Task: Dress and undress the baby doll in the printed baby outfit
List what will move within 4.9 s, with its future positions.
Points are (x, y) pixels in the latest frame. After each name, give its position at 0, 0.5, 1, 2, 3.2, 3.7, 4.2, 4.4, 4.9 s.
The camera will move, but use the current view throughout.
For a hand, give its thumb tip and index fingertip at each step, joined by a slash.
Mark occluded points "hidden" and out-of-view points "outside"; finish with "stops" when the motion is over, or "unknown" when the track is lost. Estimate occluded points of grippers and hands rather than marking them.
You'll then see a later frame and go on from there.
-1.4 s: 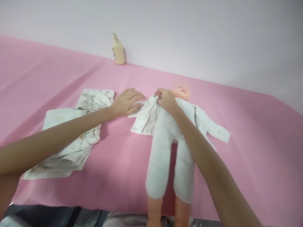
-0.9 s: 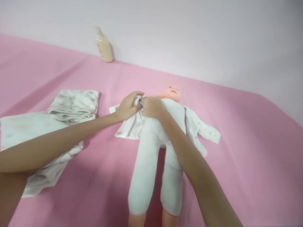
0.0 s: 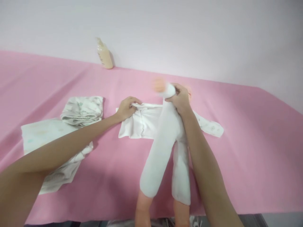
baby doll with white body: (170, 129) (167, 126) (166, 126) (143, 96) hidden (117, 114) stops
white printed baby top: (144, 122) (138, 119) (140, 118) (183, 129) (171, 124) hidden outside outside hidden
left hand: (135, 107)/(140, 103) (153, 119)/(158, 114) (158, 133)/(162, 120) (134, 98)/(141, 94) unknown
right hand: (167, 98)/(164, 87) (157, 104)/(157, 97) (189, 113)/(184, 107) (200, 123)/(197, 115) (203, 122)/(203, 117) unknown

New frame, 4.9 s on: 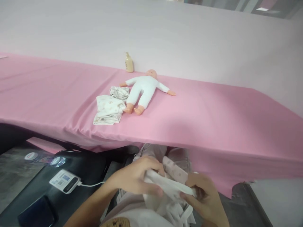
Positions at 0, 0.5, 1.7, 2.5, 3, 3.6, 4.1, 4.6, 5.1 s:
white printed baby top: (168, 189) (164, 176) (160, 164) (167, 210) (177, 178) (166, 190) (174, 182) (177, 176) (178, 173)
left hand: (166, 193)/(161, 181) (144, 157)/(148, 158) (145, 149)/(155, 145) (157, 224)/(141, 206) (168, 173)/(178, 176) (165, 180)/(161, 190) (175, 158)/(168, 164) (168, 155)/(165, 162) (178, 160)/(176, 158)
right hand: (182, 191)/(186, 191) (194, 168)/(187, 165) (190, 162)/(182, 153) unknown

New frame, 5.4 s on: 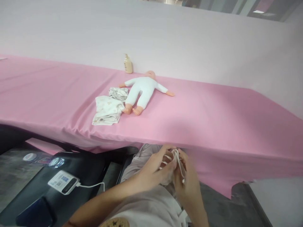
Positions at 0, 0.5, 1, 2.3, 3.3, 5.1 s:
white printed baby top: (175, 165) (178, 170) (175, 168) (153, 154) (169, 209) (141, 181)
left hand: (176, 163)/(178, 151) (179, 186)/(192, 166) (172, 165)/(176, 163) (147, 145)/(156, 138) (171, 210)/(173, 218) (146, 178)/(153, 167)
right hand: (177, 166)/(177, 150) (190, 174)/(188, 164) (178, 171)/(178, 157) (187, 174)/(179, 169) unknown

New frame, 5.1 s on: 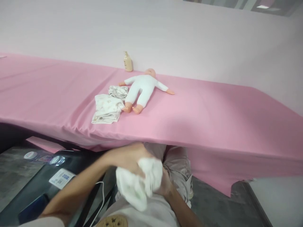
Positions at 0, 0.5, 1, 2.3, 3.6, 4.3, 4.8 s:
white printed baby top: (140, 180) (123, 86) hidden (116, 86) stops
stack of folded yellow-print baby clothes: (108, 109) (108, 109) (108, 109) (110, 108) (177, 148) (201, 126) (207, 124)
left hand: (145, 177)/(152, 166) (122, 84)/(122, 83) unknown
right hand: (159, 159)/(139, 175) (154, 161)/(145, 172) (152, 164)/(144, 171) (151, 163)/(144, 169) (192, 147)/(190, 139) (201, 129)/(213, 121) unknown

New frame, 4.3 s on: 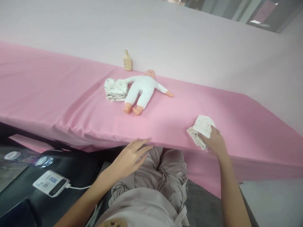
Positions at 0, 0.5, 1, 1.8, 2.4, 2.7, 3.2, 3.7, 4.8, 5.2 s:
stack of folded yellow-print baby clothes: (202, 131) (208, 130) stops
white baby garment with yellow print: hidden hidden (124, 190) (147, 195) (162, 176) (158, 180) (158, 175) (165, 172) (164, 171) (161, 166)
left hand: (145, 154)/(153, 147) (143, 154)/(150, 148) (153, 154)/(163, 140) (153, 159)/(151, 153) (154, 169)/(158, 170) (166, 189)/(170, 173) (158, 173)/(154, 180) (166, 176)/(169, 173) (151, 163)/(161, 166) (136, 150)/(144, 155)

